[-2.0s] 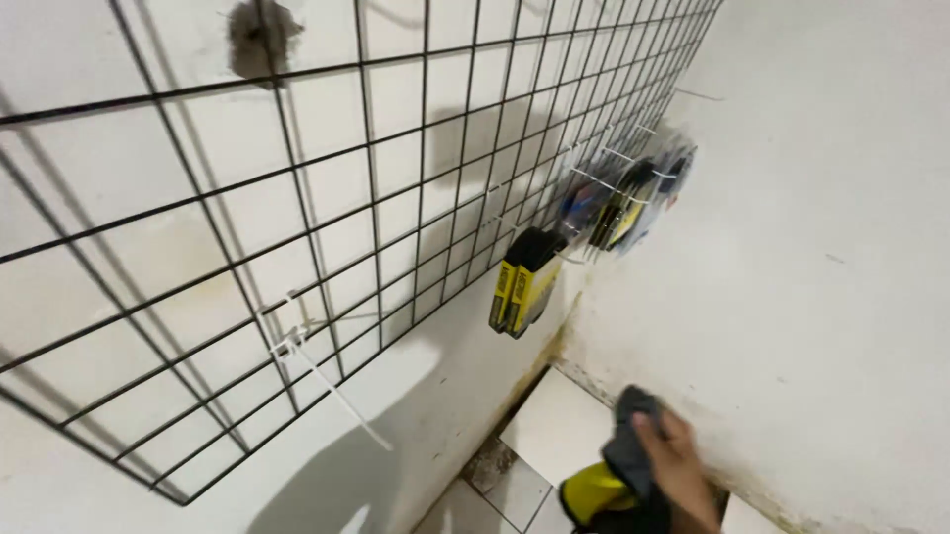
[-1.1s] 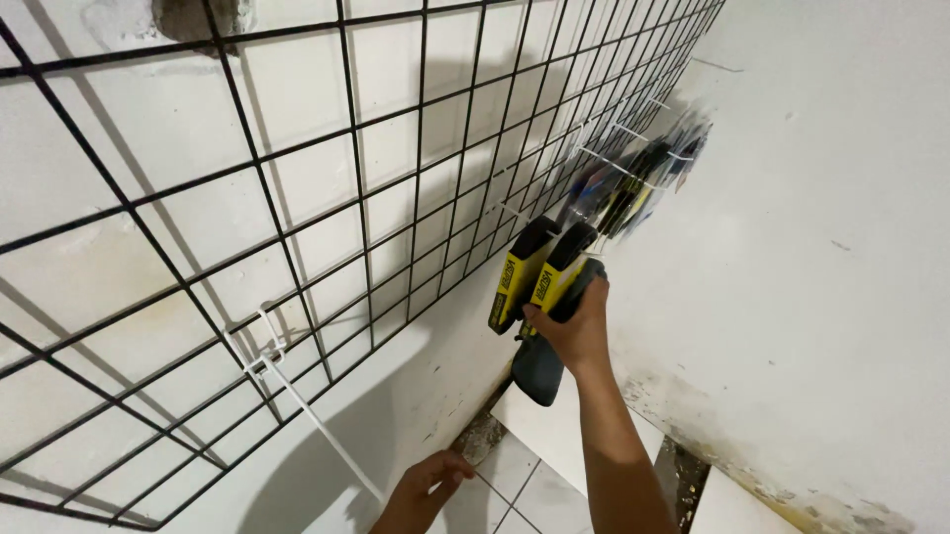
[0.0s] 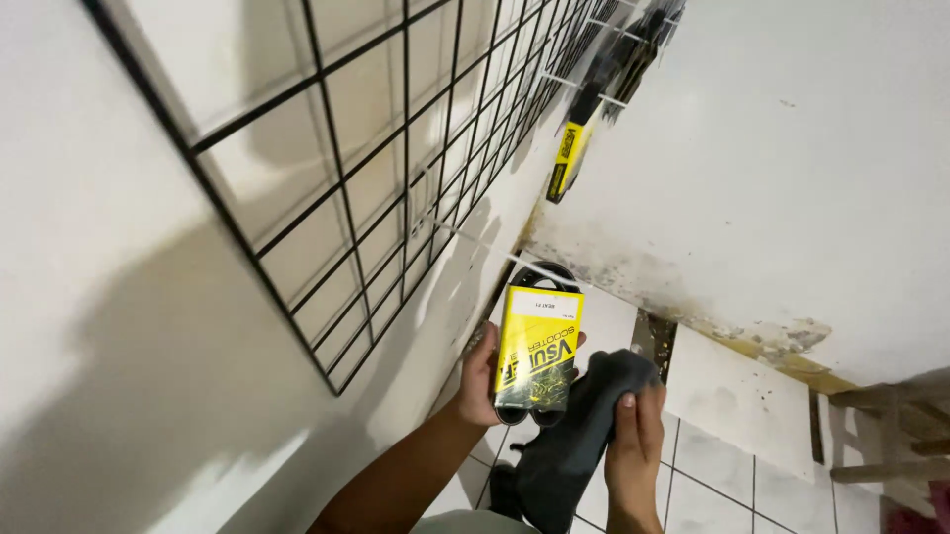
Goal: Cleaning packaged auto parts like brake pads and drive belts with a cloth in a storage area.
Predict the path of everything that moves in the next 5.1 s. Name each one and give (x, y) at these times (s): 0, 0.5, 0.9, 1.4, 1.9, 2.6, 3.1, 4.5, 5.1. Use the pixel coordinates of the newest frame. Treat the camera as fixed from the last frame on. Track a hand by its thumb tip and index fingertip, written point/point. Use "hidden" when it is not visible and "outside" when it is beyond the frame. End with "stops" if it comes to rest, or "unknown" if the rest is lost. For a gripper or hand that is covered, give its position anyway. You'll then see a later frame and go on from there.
scooter belt in yellow and black sleeve: (537, 347) (526, 382) (492, 376) (489, 366) (542, 344) (528, 322) (493, 310) (500, 315) (512, 320)
gray and yellow cloth: (576, 433) (540, 445) (508, 469) (507, 470) (539, 416) (531, 407) (501, 406) (521, 393) (518, 413)
left hand: (491, 322)/(555, 312) (485, 361)/(522, 375) (450, 372)/(487, 365) (446, 367)/(477, 348) (522, 383)/(501, 314) (503, 362)/(475, 298) (495, 373)/(447, 300) (496, 387)/(456, 308) (499, 391)/(463, 307)
right hand: (623, 395)/(614, 368) (549, 432)/(560, 396) (527, 431)/(523, 404) (527, 414)/(523, 374) (576, 357)/(572, 327) (559, 344)/(562, 306) (531, 352)/(538, 315) (530, 357)/(540, 320) (534, 373)/(544, 338)

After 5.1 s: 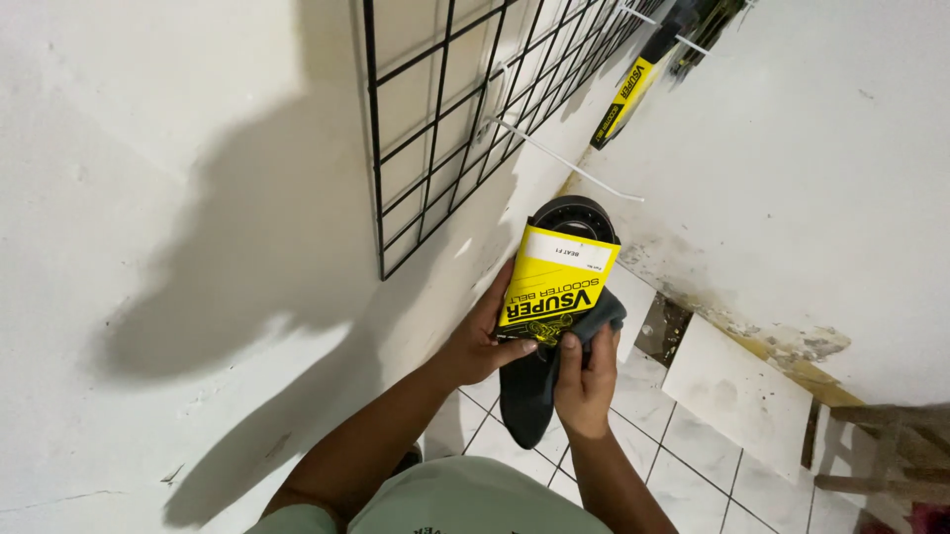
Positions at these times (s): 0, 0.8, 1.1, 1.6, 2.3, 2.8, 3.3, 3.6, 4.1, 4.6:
scooter belt in yellow and black sleeve: (560, 279) (565, 281) (547, 269) (566, 282) (550, 282) (569, 311) (543, 290) (546, 319) (544, 304) (549, 290)
gray and yellow cloth: (545, 371) (542, 383) (572, 394) (588, 368) (568, 363) (629, 308) (557, 378) (600, 310) (557, 339) (546, 355)
left hand: (532, 346)/(509, 259) (531, 344)/(508, 261) (528, 343)/(502, 254) (537, 355)/(525, 262) (524, 350)/(501, 263) (541, 381)/(523, 288) (519, 360)/(504, 274) (522, 380)/(516, 294) (514, 380)/(510, 288) (516, 365)/(510, 276)
right hand: (568, 336)/(584, 303) (566, 359)/(576, 330) (603, 379)/(601, 363) (582, 376)/(580, 362) (572, 364)/(558, 362) (628, 314)/(615, 306) (561, 388)/(554, 365) (602, 337)/(591, 304) (564, 371)/(557, 345) (554, 389)/(544, 364)

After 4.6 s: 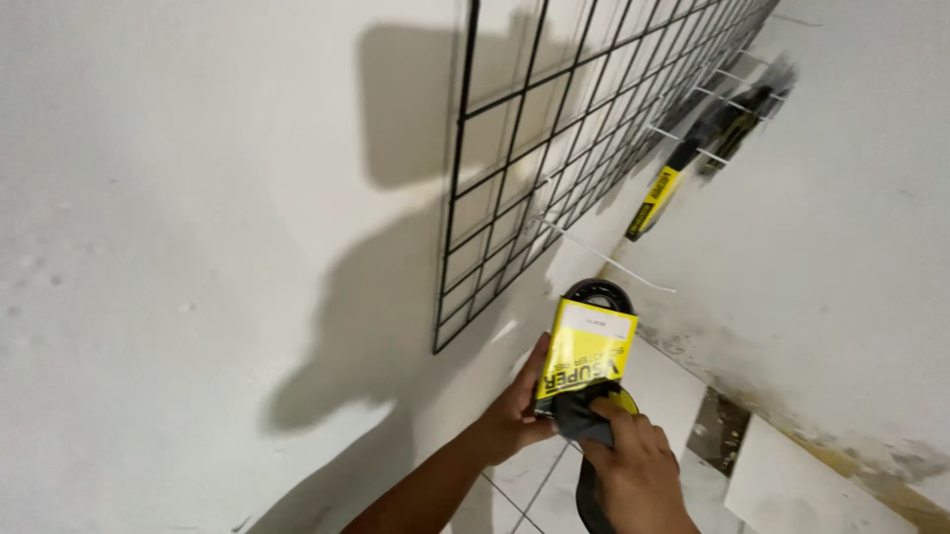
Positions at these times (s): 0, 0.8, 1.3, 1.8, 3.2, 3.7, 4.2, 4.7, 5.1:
scooter belt in yellow and black sleeve: (586, 356) (592, 348) (595, 344) (583, 354) (577, 362) (582, 331) (573, 328) (566, 325) (556, 327)
gray and yellow cloth: (586, 423) (578, 430) (600, 371) (612, 338) (597, 343) (567, 384) (561, 401) (558, 398) (588, 423)
left hand: (556, 433)/(547, 342) (552, 430)/(549, 335) (568, 420)/(553, 332) (565, 422)/(552, 335) (564, 427)/(550, 340) (554, 416)/(535, 323) (548, 411)/(527, 316) (544, 411)/(522, 317) (538, 408)/(516, 315)
right hand: (596, 460)/(585, 433) (598, 454)/(582, 429) (596, 393)/(586, 394) (614, 348)/(597, 345) (597, 353)/(583, 346) (571, 400)/(558, 404) (570, 412)/(553, 417) (570, 409)/(552, 412) (601, 413)/(581, 421)

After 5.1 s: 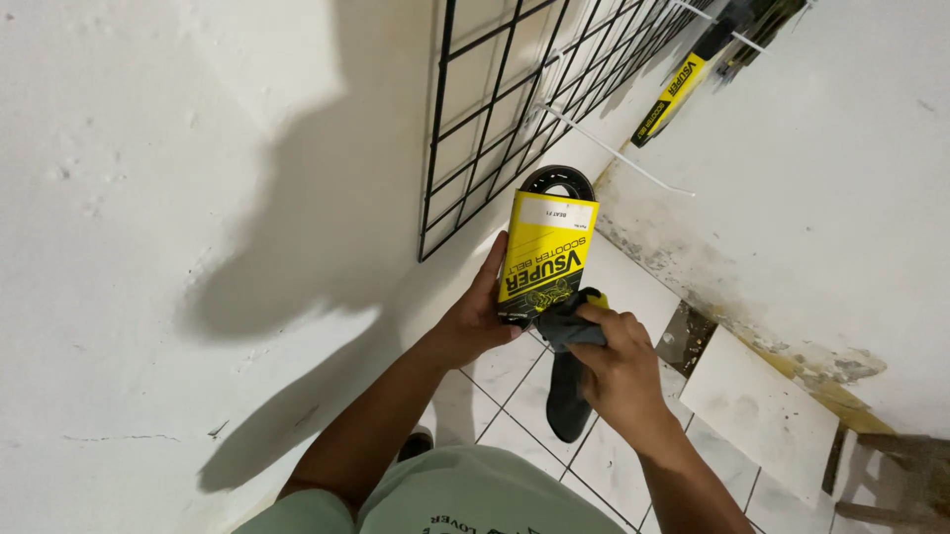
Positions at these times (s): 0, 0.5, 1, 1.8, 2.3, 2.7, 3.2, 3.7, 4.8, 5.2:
scooter belt in yellow and black sleeve: (546, 252) (552, 249) (544, 256) (581, 250) (572, 241) (595, 278) (614, 277) (590, 232) (592, 281) (600, 270)
gray and yellow cloth: (568, 349) (579, 355) (567, 371) (573, 370) (587, 351) (604, 346) (656, 300) (591, 302) (589, 310) (559, 336)
left hand: (520, 331)/(505, 237) (526, 335)/(509, 236) (519, 348)/(508, 241) (546, 325)/(538, 227) (544, 316)/(533, 222) (550, 346)/(551, 246) (598, 333)/(591, 248) (538, 227)/(571, 215) (550, 273)/(582, 285) (545, 262)/(577, 263)
right hand: (583, 339)/(562, 346) (597, 359)/(580, 339) (592, 362)/(581, 348) (608, 332)/(602, 327) (601, 327)/(601, 318) (629, 319)/(629, 294) (640, 266)/(669, 247) (557, 327)/(555, 321) (590, 289)/(585, 291) (569, 333)/(563, 335)

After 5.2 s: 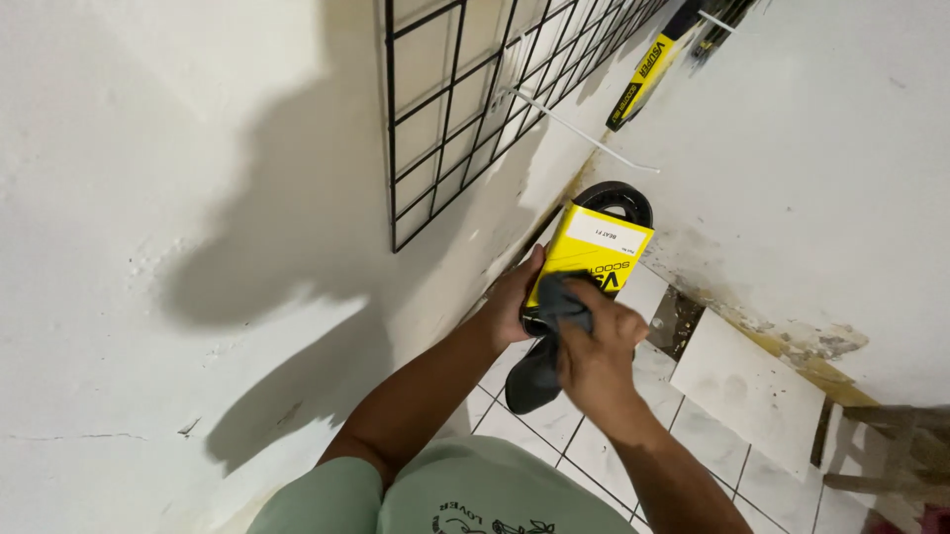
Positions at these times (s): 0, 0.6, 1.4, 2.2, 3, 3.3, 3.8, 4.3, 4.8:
scooter belt in yellow and black sleeve: (592, 260) (576, 253) (575, 265) (571, 289) (566, 277) (559, 256) (567, 276) (555, 243) (568, 247)
gray and yellow cloth: (552, 326) (545, 335) (578, 334) (622, 303) (623, 287) (561, 338) (625, 273) (562, 338) (564, 324)
left hand: (537, 253)/(569, 253) (521, 249)/(552, 252) (527, 251)/(558, 261) (530, 267)/(567, 276) (519, 260)/(548, 264) (510, 245)/(543, 248) (519, 263)/(549, 263) (507, 236)/(546, 239) (518, 243)/(554, 245)
right hand: (562, 323)/(556, 325) (563, 323)/(549, 325) (595, 316)/(588, 293) (629, 302)/(625, 279) (629, 285)/(614, 275) (582, 340)/(566, 330) (626, 270)/(619, 259) (571, 349)/(564, 327) (552, 358)/(542, 351)

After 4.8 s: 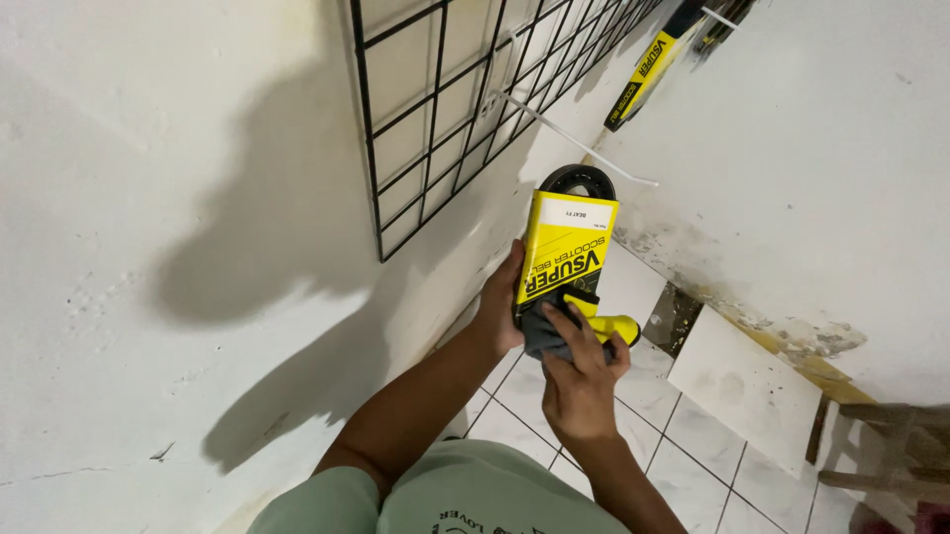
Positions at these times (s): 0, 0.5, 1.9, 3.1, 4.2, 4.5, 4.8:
scooter belt in yellow and black sleeve: (566, 249) (554, 247) (570, 279) (540, 245) (546, 244) (551, 257) (570, 250)
gray and yellow cloth: (561, 329) (554, 333) (595, 355) (540, 378) (553, 362) (551, 372) (585, 354)
left hand: (514, 245)/(551, 247) (505, 243)/(540, 238) (513, 268)/(544, 273) (493, 239)/(530, 238) (494, 241)/(528, 238) (498, 251)/(536, 248) (538, 260)/(520, 223)
right hand: (548, 364)/(538, 357) (558, 362)/(548, 353) (598, 327)/(595, 294) (557, 370)/(563, 341) (565, 340)/(558, 332) (569, 341)/(576, 345) (602, 323)/(611, 328)

